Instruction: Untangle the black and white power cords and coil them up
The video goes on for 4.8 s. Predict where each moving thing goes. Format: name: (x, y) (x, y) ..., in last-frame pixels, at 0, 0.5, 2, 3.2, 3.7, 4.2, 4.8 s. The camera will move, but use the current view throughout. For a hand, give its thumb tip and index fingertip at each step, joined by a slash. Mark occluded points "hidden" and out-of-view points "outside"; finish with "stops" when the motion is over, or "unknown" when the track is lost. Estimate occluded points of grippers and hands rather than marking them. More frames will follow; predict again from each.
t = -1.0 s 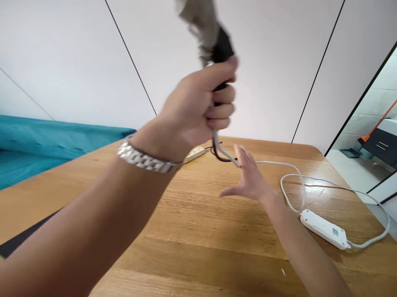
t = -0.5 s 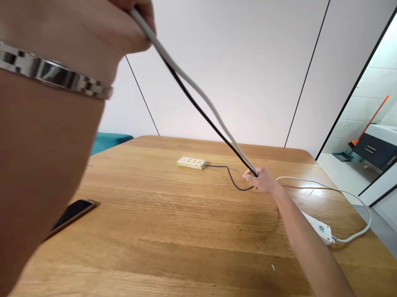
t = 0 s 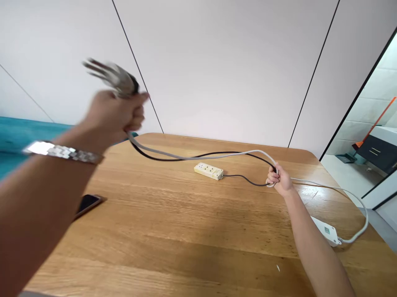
black and white power cords with power strips: (208, 155) (255, 156) (255, 166) (228, 180) (215, 180) (215, 183) (218, 177)
left hand: (151, 100)/(137, 105) (240, 182)/(234, 179) (266, 163)/(267, 165) (219, 146)/(230, 143) (199, 143)/(209, 144) (200, 149)/(206, 151) (192, 140)/(197, 146)
right hand: (274, 161)/(271, 173) (273, 156)/(266, 166) (266, 160)/(268, 161) (231, 205)/(229, 190) (232, 204)/(226, 200) (214, 232)/(220, 218) (250, 178)/(248, 188)

